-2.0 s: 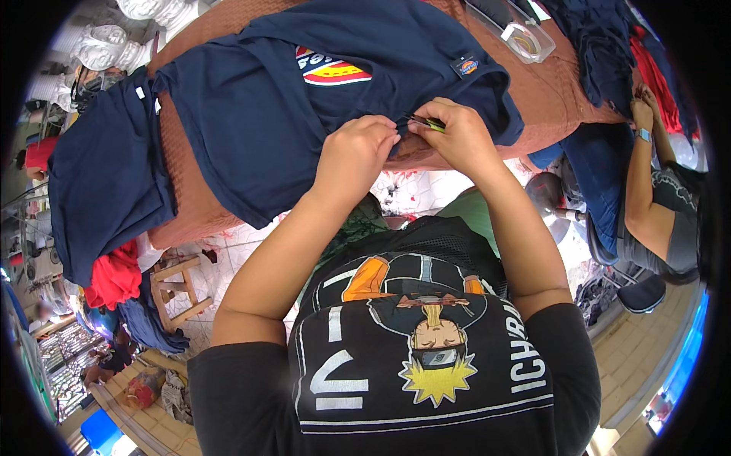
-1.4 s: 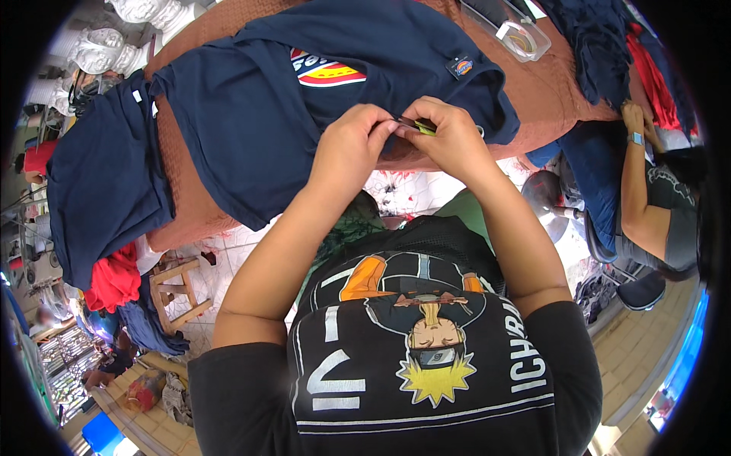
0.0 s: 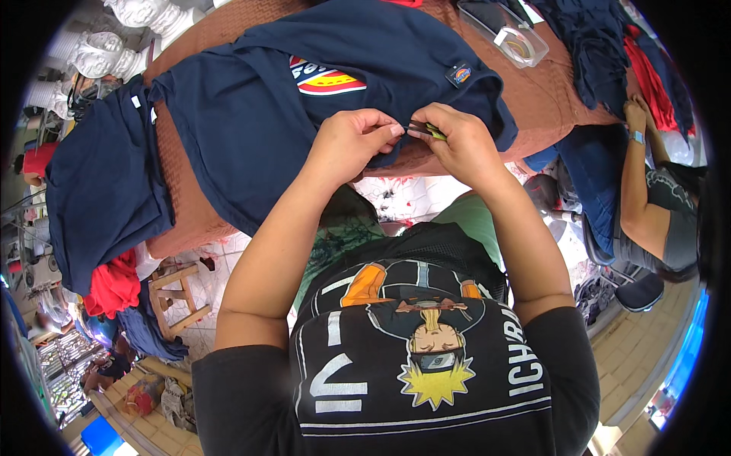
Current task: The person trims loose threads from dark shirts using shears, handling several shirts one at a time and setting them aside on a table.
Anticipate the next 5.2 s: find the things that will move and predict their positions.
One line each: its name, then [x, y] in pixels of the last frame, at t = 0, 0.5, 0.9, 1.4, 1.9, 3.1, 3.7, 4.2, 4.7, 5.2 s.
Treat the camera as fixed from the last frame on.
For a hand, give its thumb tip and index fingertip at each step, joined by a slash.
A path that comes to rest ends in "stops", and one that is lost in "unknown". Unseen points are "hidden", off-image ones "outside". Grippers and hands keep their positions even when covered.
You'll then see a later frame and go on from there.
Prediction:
navy T-shirt with colorful logo: [331, 103] [330, 102] [330, 102] [329, 99] [325, 99] [339, 82] [363, 68] [357, 67] [337, 90] [336, 91]
yellow-green thread snips with white loop: [428, 131] [435, 121] [431, 135] [428, 121] [424, 123] [436, 109] [415, 117] [401, 116] [435, 111] [440, 128]
left hand: [396, 130]/[397, 133] [401, 134]/[397, 135] [399, 130]/[398, 133] [393, 119]/[395, 123] [392, 153]/[390, 158] [369, 121]/[365, 101] [388, 124]/[384, 128] [376, 105]/[375, 115] [397, 127]/[393, 127] [392, 126]/[389, 126]
right hand: [423, 133]/[418, 121] [425, 134]/[424, 114] [429, 144]/[427, 128] [424, 131]/[424, 117] [432, 133]/[426, 113] [410, 114]/[410, 116] [398, 125]/[399, 114] [384, 125]/[385, 121] [408, 122]/[408, 123] [419, 134]/[419, 122]

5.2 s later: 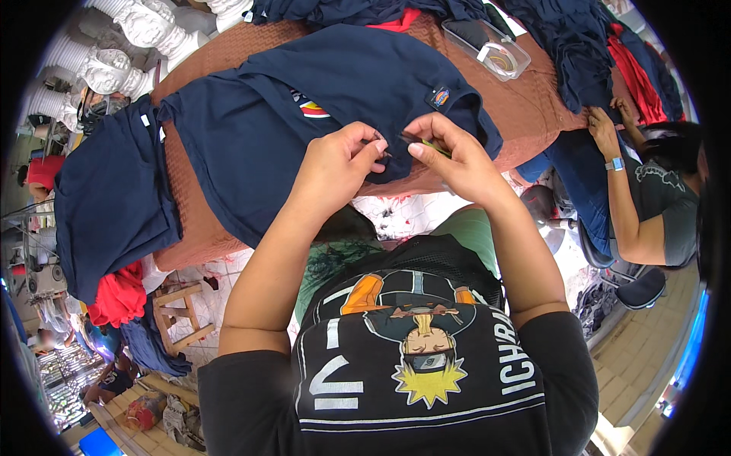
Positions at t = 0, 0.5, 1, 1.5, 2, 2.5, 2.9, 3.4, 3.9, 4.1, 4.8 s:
navy T-shirt with colorful logo: [331, 114] [331, 114] [333, 114] [333, 114] [327, 108] [313, 124] [322, 118] [326, 112] [315, 125] [317, 118] [358, 78]
yellow-green thread snips with white loop: [426, 144] [417, 155] [415, 152] [415, 155] [418, 149] [460, 121] [427, 93] [451, 56] [443, 64] [451, 30] outside
left hand: [382, 144]/[380, 145] [380, 138]/[379, 137] [379, 134]/[377, 135] [382, 137]/[381, 135] [373, 147]/[370, 145] [372, 192]/[358, 163] [310, 89]/[320, 60] [337, 80]/[344, 71] [316, 88]/[307, 63] [275, 49]/[281, 41] [306, 56]/[303, 39]
right hand: [407, 150]/[407, 139] [405, 161]/[405, 154] [406, 162]/[407, 151] [401, 166]/[403, 153] [410, 157]/[411, 145] [424, 144]/[428, 120] [391, 97]/[390, 95] [423, 53]/[419, 52] [422, 68]/[421, 45] [353, 37]/[352, 31] outside

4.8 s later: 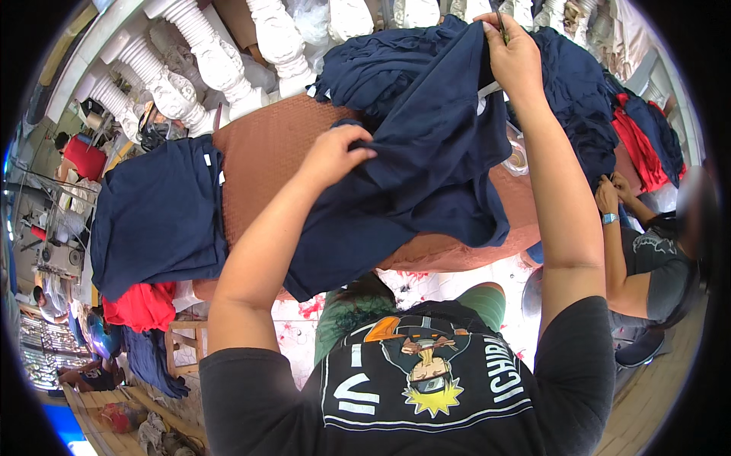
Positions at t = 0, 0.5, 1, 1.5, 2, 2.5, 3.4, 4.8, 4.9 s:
navy T-shirt with colorful logo: [405, 177] [380, 188] [385, 197] [383, 203] [388, 200] [391, 200] [389, 202] [386, 198] [384, 199]
yellow-green thread snips with white loop: [503, 31] [551, 112] [485, 206] [455, 213] [452, 211] [450, 210] [455, 225] stops
left hand: [364, 147]/[363, 131] [265, 180]/[270, 169] [400, 225]/[403, 214] [399, 240]/[397, 236] [431, 240]/[433, 227] [428, 236]/[422, 232] [431, 234]/[426, 215] [429, 224]/[422, 224] [428, 222]/[422, 222]
right hand: [480, 26]/[475, 20] [524, 108]/[518, 102] [468, 201]/[462, 194] [437, 211]/[447, 216] [437, 213]/[446, 217] [437, 215]/[439, 211] [437, 228]/[438, 219] [454, 234]/[455, 225] [452, 234]/[454, 224]

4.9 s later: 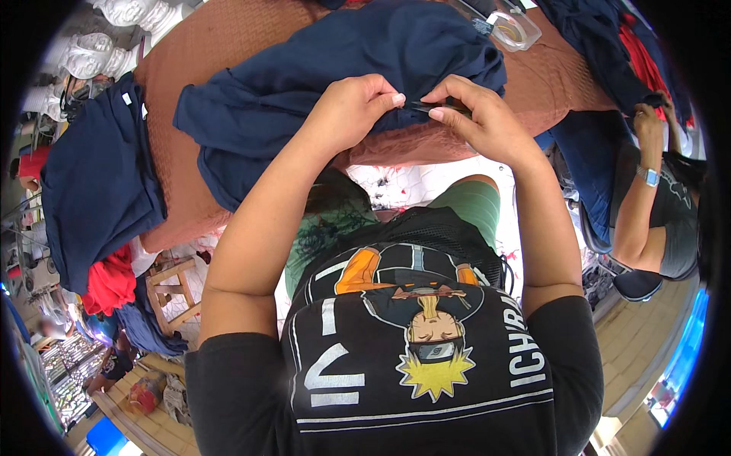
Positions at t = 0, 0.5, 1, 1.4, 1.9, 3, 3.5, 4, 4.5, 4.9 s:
navy T-shirt with colorful logo: [331, 78] [330, 79] [347, 62] [332, 81] [329, 105] [326, 102] [341, 92] [341, 92] [341, 92] [347, 79]
yellow-green thread snips with white loop: [437, 107] [430, 110] [461, 99] [437, 108] [424, 139] [407, 156] [454, 116] [462, 111] [488, 119] [441, 125]
left hand: [397, 101]/[389, 102] [399, 100]/[389, 104] [344, 132]/[342, 163] [376, 140]/[371, 119] [364, 180]/[361, 171] [360, 213]/[361, 204] [376, 415]/[413, 353] [399, 446]/[428, 409] [390, 260]/[409, 232] [397, 127]/[397, 98]
right hand: [432, 115]/[433, 102] [417, 118]/[418, 107] [449, 106]/[444, 92] [420, 120]/[417, 97] [411, 149]/[408, 131] [401, 166]/[395, 147] [439, 122]/[439, 99] [454, 117]/[458, 94] [466, 121]/[471, 103] [416, 126]/[414, 110]

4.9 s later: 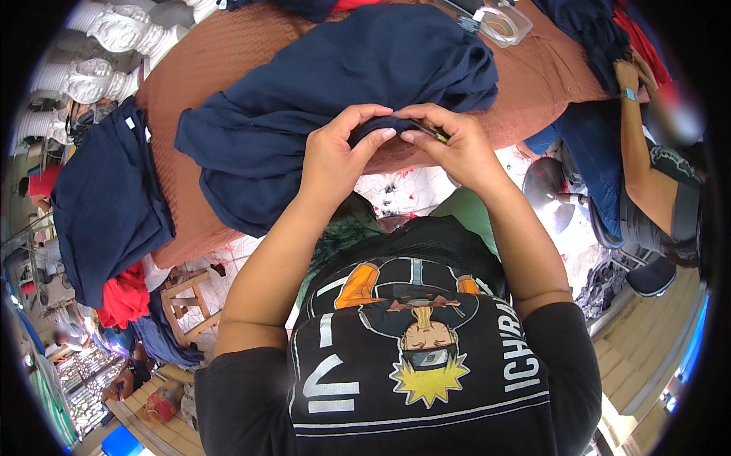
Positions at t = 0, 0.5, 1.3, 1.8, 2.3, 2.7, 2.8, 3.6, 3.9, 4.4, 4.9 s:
navy T-shirt with colorful logo: [333, 93] [328, 91] [325, 91] [320, 93] [318, 94] [311, 90] [302, 84] [315, 99] [311, 99] [303, 117] [303, 117]
yellow-green thread snips with white loop: [432, 131] [431, 105] [424, 117] [425, 128] [415, 127] [421, 127] [427, 123] [434, 117] [423, 117] [442, 108] [444, 123]
left hand: [388, 137]/[384, 108] [390, 131]/[388, 98] [388, 128]/[387, 113] [369, 122]/[374, 118] [376, 116]/[377, 114] [379, 123]/[382, 118] [369, 126]/[369, 122] [387, 130]/[380, 106] [386, 132]/[380, 107] [377, 197]/[398, 188] [416, 242]/[409, 228]
right hand: [407, 134]/[403, 119] [403, 110]/[401, 112] [401, 119]/[404, 106] [410, 137]/[413, 120] [401, 137]/[402, 120] [407, 135]/[409, 121] [412, 133]/[414, 117] [419, 126]/[419, 107] [403, 129]/[400, 108] [421, 116]/[424, 92] [430, 132]/[424, 103]

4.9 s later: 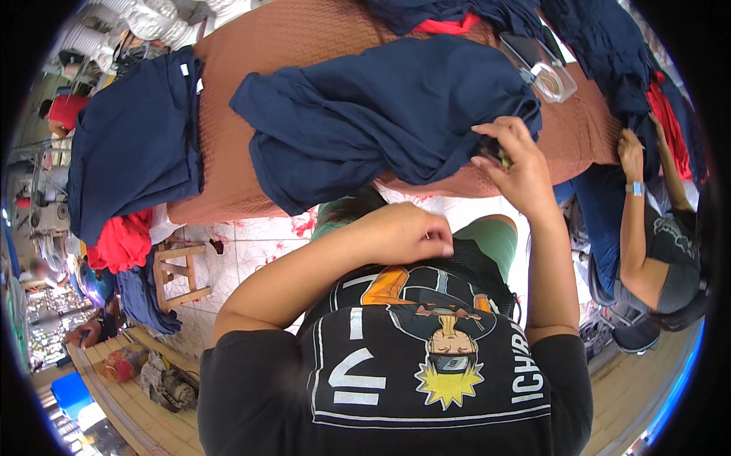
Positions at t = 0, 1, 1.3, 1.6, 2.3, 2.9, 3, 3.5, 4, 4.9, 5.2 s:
navy T-shirt with colorful logo: [377, 120] [363, 90] [358, 111] [356, 107] [380, 120] [359, 106] [386, 100] [394, 107] [398, 105] [381, 92] [379, 94]
yellow-green thread snips with white loop: [495, 154] [517, 57] [521, 86] [513, 113] [534, 95] [551, 81] [563, 99] [545, 100] [543, 94] [581, 128] [542, 128]
left hand: [447, 252]/[441, 240] [417, 125]/[441, 107] [455, 149]/[465, 135] [438, 133]/[446, 124] [397, 86]/[403, 73] [227, 49]/[217, 53] [316, 52]/[301, 44] [421, 176]/[425, 122] [344, 91]/[344, 72] [228, 60]/[225, 53] [337, 85]/[330, 70]
right hand: [480, 159]/[483, 133] [478, 48]/[502, 60] [486, 80]/[506, 87] [487, 124]/[494, 112] [570, 404]/[549, 412] [529, 58]/[531, 60] [544, 78]/[544, 80] [527, 90]/[526, 92] [522, 85]/[518, 88] [561, 105]/[557, 104] [531, 115]/[536, 112]

